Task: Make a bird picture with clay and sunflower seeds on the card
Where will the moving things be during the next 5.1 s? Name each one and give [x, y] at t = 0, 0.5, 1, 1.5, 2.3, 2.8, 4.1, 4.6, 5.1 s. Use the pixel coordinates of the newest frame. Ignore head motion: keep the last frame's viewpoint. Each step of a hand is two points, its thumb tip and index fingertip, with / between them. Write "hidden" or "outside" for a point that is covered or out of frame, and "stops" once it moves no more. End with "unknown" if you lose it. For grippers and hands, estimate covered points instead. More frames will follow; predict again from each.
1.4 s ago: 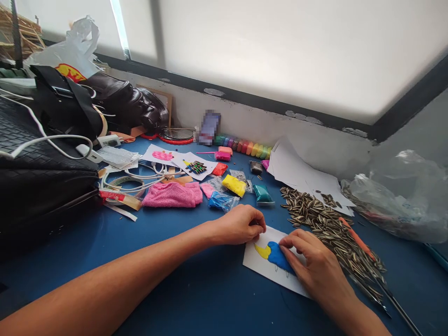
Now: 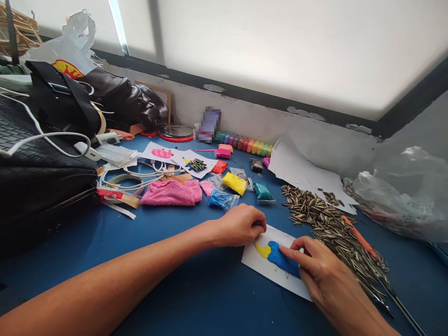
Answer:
left hand: [257, 231]/[265, 235] [256, 231]/[265, 236] [256, 231]/[264, 236] [256, 230]/[264, 235] [256, 230]/[263, 235] [258, 229]/[261, 235] [256, 223]/[259, 228] [253, 225]/[262, 225] [255, 222]/[261, 224]
right hand: [299, 258]/[275, 250] [304, 257]/[278, 249] [310, 263]/[278, 244] [315, 264]/[279, 248] [316, 265]/[283, 253] [316, 263]/[281, 245] [309, 247]/[294, 241] [301, 258]/[281, 246] [302, 258]/[277, 240]

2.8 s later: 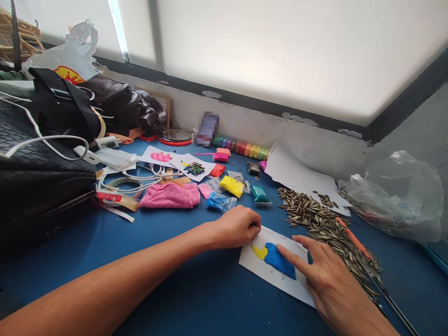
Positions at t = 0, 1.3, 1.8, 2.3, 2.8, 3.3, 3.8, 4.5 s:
white card with blue and yellow clay bird: [277, 261] [274, 254] [272, 253] [272, 254] [272, 254] [274, 257] stops
small clear bag of blue clay: [220, 202] [220, 202] [220, 202] [220, 202] [220, 202] [220, 202] [220, 202] [244, 202]
left hand: [255, 230]/[258, 236] [253, 224]/[256, 230] [250, 226]/[259, 227] [252, 224]/[258, 225] [252, 223]/[258, 223] [276, 229]/[284, 235] [291, 230]/[297, 224] [233, 208]/[245, 202]
right hand: [312, 263]/[277, 246] [305, 247]/[290, 242] [297, 258]/[277, 247] [297, 258]/[274, 241] [299, 261]/[273, 244] [291, 250]/[289, 252] [278, 241]/[275, 252] [289, 232]/[297, 252]

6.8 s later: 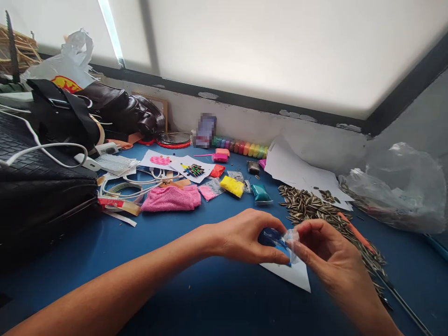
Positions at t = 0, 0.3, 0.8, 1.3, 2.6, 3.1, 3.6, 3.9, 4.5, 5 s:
white card with blue and yellow clay bird: [285, 265] [285, 265] [285, 265] [285, 265] [272, 256] [274, 254] [269, 250] stops
small clear bag of blue clay: [280, 241] [282, 254] [247, 210] [229, 206] [223, 206] [219, 202] stops
left hand: [293, 266]/[289, 241] [298, 264]/[286, 261] [259, 202]/[253, 208] [232, 198]/[239, 198] [228, 190]/[236, 188] [268, 257]/[277, 232] [267, 275]/[272, 228] [270, 275]/[270, 227] [271, 277]/[268, 225] [271, 278]/[266, 221]
right hand: [286, 237]/[293, 236] [280, 249]/[292, 246] [298, 235]/[295, 233] [300, 232]/[295, 228] [293, 236]/[288, 236] [291, 233]/[282, 232] [290, 239]/[280, 232] [290, 249]/[281, 237] [287, 261]/[276, 243] [280, 267]/[271, 239]

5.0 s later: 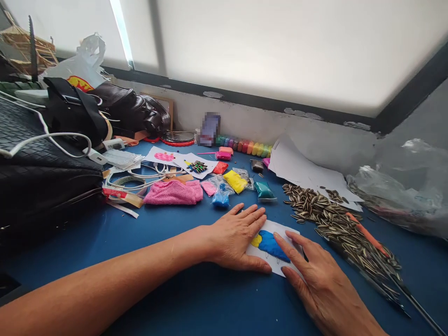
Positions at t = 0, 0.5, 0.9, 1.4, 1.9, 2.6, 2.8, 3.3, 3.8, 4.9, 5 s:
white card with blue and yellow clay bird: [272, 248] [272, 248] [272, 248] [272, 248] [272, 248] [272, 248] [272, 248] [273, 263] stops
left hand: [274, 275]/[269, 218] [272, 273]/[268, 218] [273, 274]/[269, 217] [267, 269]/[263, 214] [266, 267]/[264, 213] [268, 273]/[263, 214] [269, 274]/[264, 215] [257, 225]/[265, 223] [254, 221]/[259, 226] [258, 230]/[265, 232] [257, 230]/[265, 231]
right hand: [283, 264]/[275, 235] [274, 272]/[263, 246] [280, 264]/[269, 239] [274, 244]/[262, 232] [270, 246]/[259, 232] [297, 234]/[286, 219] [299, 237]/[286, 222] [306, 234]/[295, 229] [333, 228]/[327, 231] [303, 222]/[300, 226] [303, 221]/[300, 226]

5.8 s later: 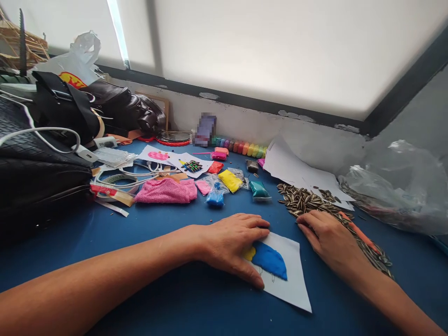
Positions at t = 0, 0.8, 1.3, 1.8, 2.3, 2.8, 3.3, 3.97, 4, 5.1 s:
sunflower seed: hidden hidden hidden hidden [300, 216] [289, 222] [276, 239] [263, 241] [263, 241] [258, 241]
left hand: [262, 293]/[274, 242] [262, 292]/[272, 236] [268, 294]/[272, 233] [267, 292]/[270, 232] [266, 292]/[271, 233] [266, 295]/[272, 235] [265, 297]/[267, 238] [255, 286]/[266, 231] stops
right hand: [298, 223]/[295, 226] [299, 232]/[293, 232] [305, 216]/[299, 215] [294, 215]/[290, 213] [301, 215]/[297, 216] [291, 220]/[289, 225] [279, 240]/[274, 243] [270, 241]/[264, 243] [270, 241]/[264, 243] [266, 240]/[258, 246]

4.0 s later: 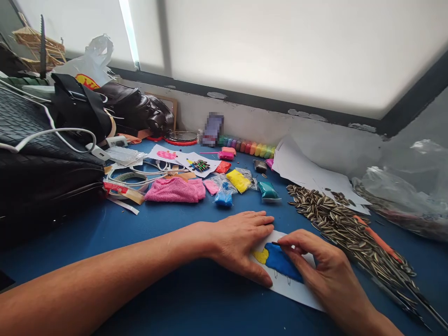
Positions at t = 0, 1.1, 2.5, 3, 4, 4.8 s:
sunflower seed: [276, 244] [271, 243] [273, 242] [272, 242] [270, 240] [291, 230]
left hand: [268, 290]/[278, 233] [270, 289]/[278, 231] [274, 283]/[282, 234] [272, 287]/[275, 230] stops
right hand: [284, 244]/[277, 246] [279, 242]/[270, 248] [279, 243]/[272, 250] [283, 244]/[273, 246] [276, 240]/[271, 242] [293, 228]/[294, 235]

